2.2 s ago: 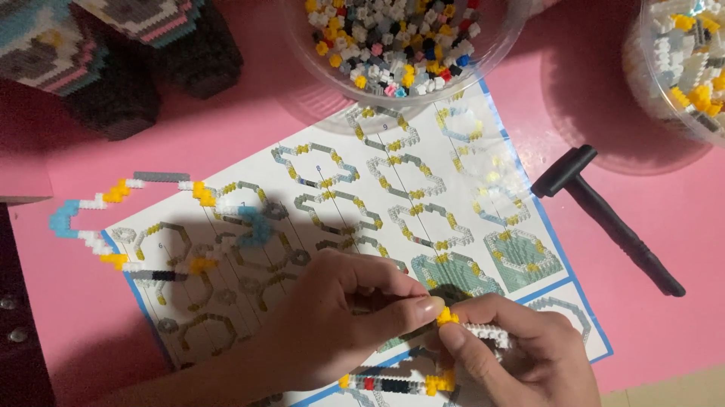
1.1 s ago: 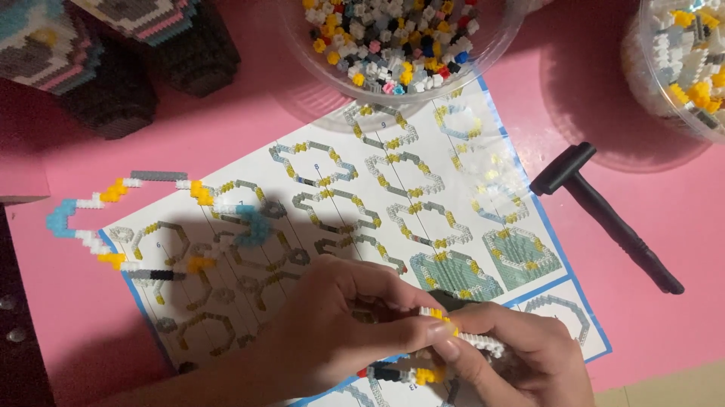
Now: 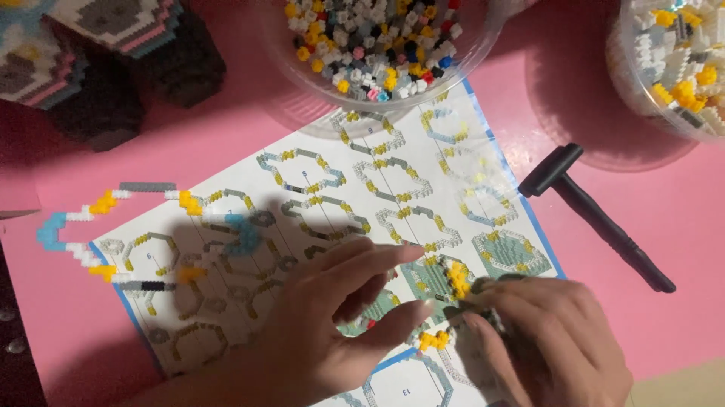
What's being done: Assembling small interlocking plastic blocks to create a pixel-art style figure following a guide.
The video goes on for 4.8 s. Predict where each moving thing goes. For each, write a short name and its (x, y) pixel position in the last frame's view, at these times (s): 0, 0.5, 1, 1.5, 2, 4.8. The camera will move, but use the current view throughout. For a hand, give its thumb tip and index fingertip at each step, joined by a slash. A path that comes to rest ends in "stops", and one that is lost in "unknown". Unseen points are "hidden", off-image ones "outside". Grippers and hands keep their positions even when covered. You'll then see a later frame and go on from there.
partial block ring, white and yellow with a red and black strip: (436, 314) (454, 303) (453, 310) (454, 311) (455, 314) (460, 301)
left hand: (427, 315)/(424, 256) (451, 347)/(444, 301) (451, 369)/(445, 262) (457, 348)/(439, 262) (451, 363)/(442, 259) (447, 307)/(454, 308)
right hand: (467, 311)/(482, 305) (555, 343)/(559, 337) (557, 339)/(553, 346) (553, 351)/(543, 364) (575, 342)/(580, 361) unknown

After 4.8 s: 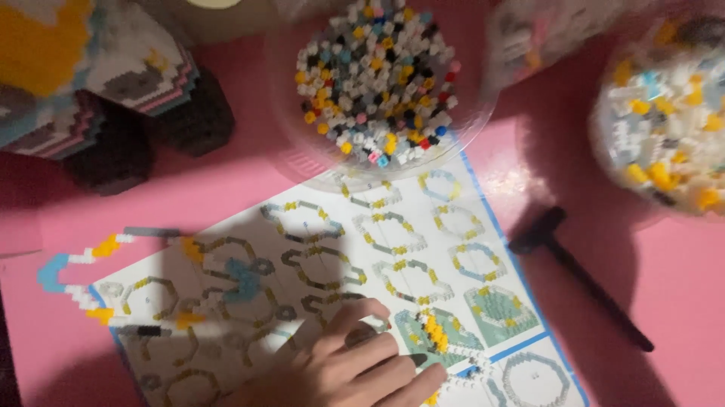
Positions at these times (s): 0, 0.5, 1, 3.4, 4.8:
partial block ring, white and yellow with a red and black strip: (442, 360) (443, 358) (442, 361) (427, 362) (414, 361)
small white block: hidden hidden hidden (539, 336) (394, 305)
left hand: (429, 365)/(437, 366) (426, 376)/(436, 368) (430, 384)/(453, 363) (427, 375)/(422, 336) (394, 318)/(395, 308)

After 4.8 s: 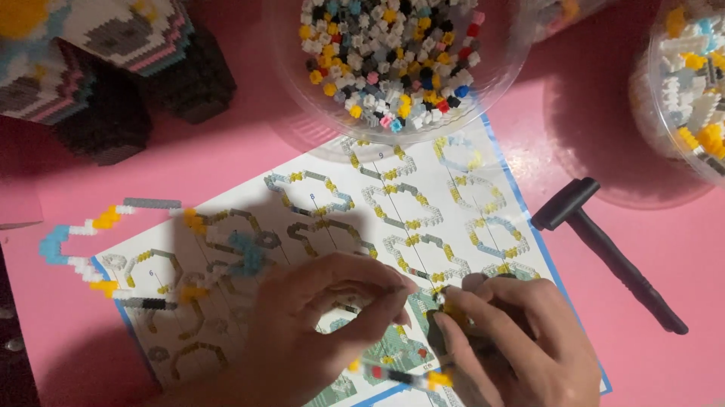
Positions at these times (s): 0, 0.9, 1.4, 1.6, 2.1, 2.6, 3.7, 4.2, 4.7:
partial block ring, white and yellow with a red and black strip: (425, 350) (448, 376) (448, 382) (446, 382) (440, 383) (437, 381) (422, 387) (417, 391) (424, 378)
small white block: (404, 291) (431, 332) (429, 330) (428, 329) stops
left hand: (405, 304)/(406, 294) (414, 333)/(428, 312) (412, 335)/(425, 313) (414, 333)/(425, 314) (414, 335)/(425, 319) (413, 333)/(421, 316) stops
right hand: (436, 313)/(451, 301) (452, 372)/(461, 356) (456, 356)/(459, 345) (452, 355)/(456, 344) (448, 352)/(451, 343) (446, 348)/(452, 340) (440, 349)/(446, 343) (438, 350)/(445, 344) (448, 361)/(453, 323)

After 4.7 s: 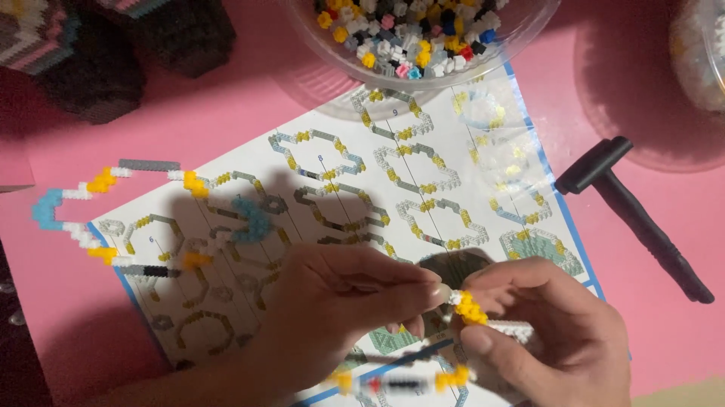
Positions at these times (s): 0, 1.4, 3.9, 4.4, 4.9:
partial block ring, white and yellow with a red and black strip: (442, 348) (448, 344) (432, 340) (469, 334) (462, 334)
left hand: (432, 298)/(437, 282) (451, 325)/(436, 332) (432, 328)/(454, 275) (449, 321)/(467, 305) (457, 332)/(459, 316)
right hand: (466, 332)/(471, 293) (439, 350)/(466, 304) unknown

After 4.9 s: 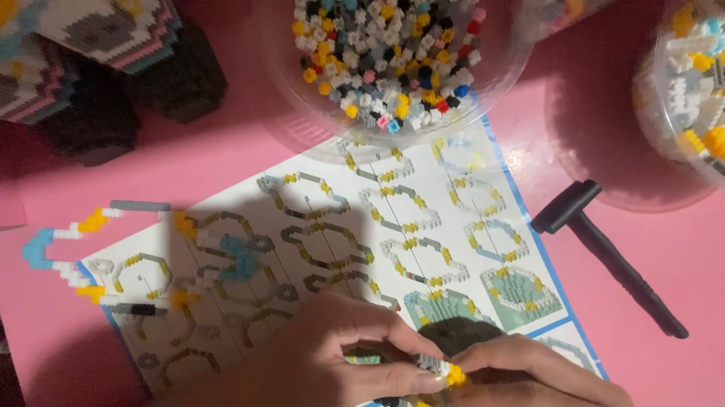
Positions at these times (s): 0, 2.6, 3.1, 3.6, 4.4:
partial block ring, white and yellow with a red and black strip: (442, 382) (344, 405) (388, 373) (372, 335) (378, 361)
long gray block: hidden hidden (481, 389) (479, 392) (469, 404)
left hand: (436, 382)/(440, 362) outside outside/(453, 347) outside/(460, 353) outside/(440, 389)
right hand: (458, 406)/outside outside (469, 398)/(472, 390) (465, 395)/(464, 393) outside/(460, 397)

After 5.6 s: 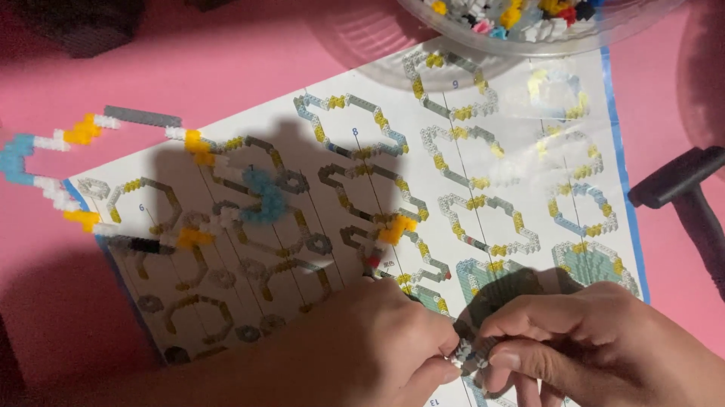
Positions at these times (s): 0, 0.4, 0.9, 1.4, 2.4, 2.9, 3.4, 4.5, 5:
partial block ring, white and yellow with a red and black strip: (413, 296) (415, 298) (415, 297) (416, 300) (434, 292) (481, 340) (531, 358) (520, 357) (539, 348)
long gray block: (478, 357) (475, 356) (474, 356) (471, 356) (501, 320) (538, 293) hidden (514, 299) (522, 290)
left hand: (456, 370)/(397, 372) (457, 374)/(399, 375) (458, 375)/(398, 374) (452, 376)/(402, 374) (486, 358)/(439, 369) outside/(474, 406) (481, 383)/(548, 280) (502, 399)/(530, 287) (486, 363)/(509, 307)
right hand: (499, 357)/(481, 375) (498, 356)/(477, 367) (496, 357)/(473, 365) (491, 357)/(480, 371) (499, 368)/(499, 324) (545, 315)/(550, 277) (549, 379)/(580, 310) (551, 331)/(529, 321) (546, 383)/(556, 342)

